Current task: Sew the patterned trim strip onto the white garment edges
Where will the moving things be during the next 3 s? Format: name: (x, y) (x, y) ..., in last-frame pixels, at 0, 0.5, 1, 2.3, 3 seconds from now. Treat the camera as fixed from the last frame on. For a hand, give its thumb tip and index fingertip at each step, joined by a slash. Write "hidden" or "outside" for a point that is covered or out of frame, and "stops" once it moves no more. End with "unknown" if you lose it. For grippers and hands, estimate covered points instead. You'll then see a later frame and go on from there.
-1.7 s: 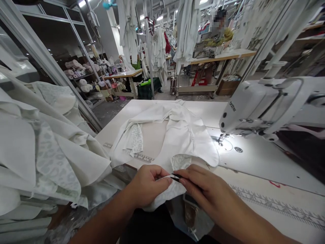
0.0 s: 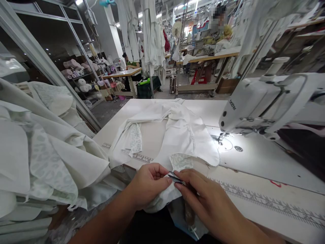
thread snips: (178, 179) (188, 172) (181, 151) (197, 198) (191, 193)
left hand: (177, 180)/(170, 178) (174, 178)/(171, 177) (175, 183)/(179, 185) (177, 187)/(180, 193) (177, 186)/(178, 195)
right hand: (180, 184)/(173, 180) (187, 176)/(183, 168) (174, 159)/(173, 156) (195, 202)/(188, 191) (194, 198)/(185, 191)

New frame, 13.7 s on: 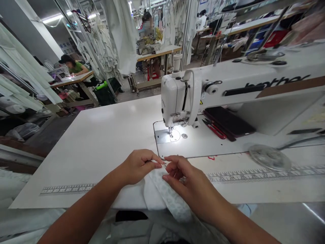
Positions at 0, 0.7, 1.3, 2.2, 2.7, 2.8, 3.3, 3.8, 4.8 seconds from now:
white garment with patterned trim: (157, 197) (156, 196) (155, 195) (158, 190) (165, 186) (161, 186) (163, 180) (165, 175) (167, 180)
left hand: (160, 164)/(164, 166) (164, 170)/(165, 164) (162, 164)/(156, 168) (169, 146)/(165, 150) (168, 149)/(173, 147) (169, 145)/(172, 144) (169, 140)/(169, 145) (170, 140)/(171, 143) (172, 140)/(175, 137)
right hand: (167, 174)/(164, 161) (170, 173)/(164, 164) (170, 171)/(165, 161) (177, 158)/(173, 149) (178, 164)/(173, 155) (177, 161)/(174, 152) (177, 154)/(174, 147) (178, 154)/(174, 147) (178, 152)/(176, 152)

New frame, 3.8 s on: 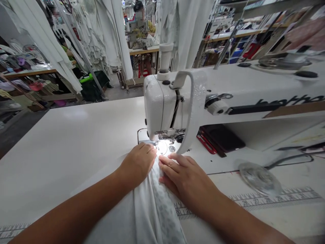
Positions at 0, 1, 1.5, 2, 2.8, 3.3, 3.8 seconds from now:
white garment with patterned trim: (145, 207) (146, 216) (148, 219) (138, 223) outside outside hidden
left hand: (154, 155)/(155, 159) (156, 156)/(159, 151) (153, 153)/(156, 147) (154, 241)/(149, 194) outside outside unknown
right hand: (162, 175)/(157, 165) (162, 173)/(160, 171) (168, 177)/(162, 172) unknown

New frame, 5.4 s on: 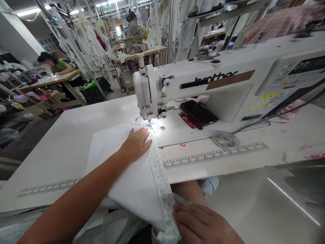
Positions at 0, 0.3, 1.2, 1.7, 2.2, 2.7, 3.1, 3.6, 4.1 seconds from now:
white garment with patterned trim: (137, 183) (136, 169) (130, 163) (128, 155) (127, 150) (130, 149) (128, 146) (124, 145) (113, 167)
left hand: (150, 141)/(151, 134) (147, 130)/(148, 126) (162, 171)/(160, 158) (158, 166)/(159, 154) (153, 152)/(154, 147) (146, 132)/(147, 131) (142, 125)/(143, 128) (147, 141)/(146, 145) (136, 187)/(133, 192)
right hand: (181, 219)/(170, 221) (174, 198)/(166, 196) (170, 190)/(161, 190) (168, 185)/(161, 184) (165, 168)/(160, 168) (159, 145)/(154, 145) (156, 140)/(150, 138) unknown

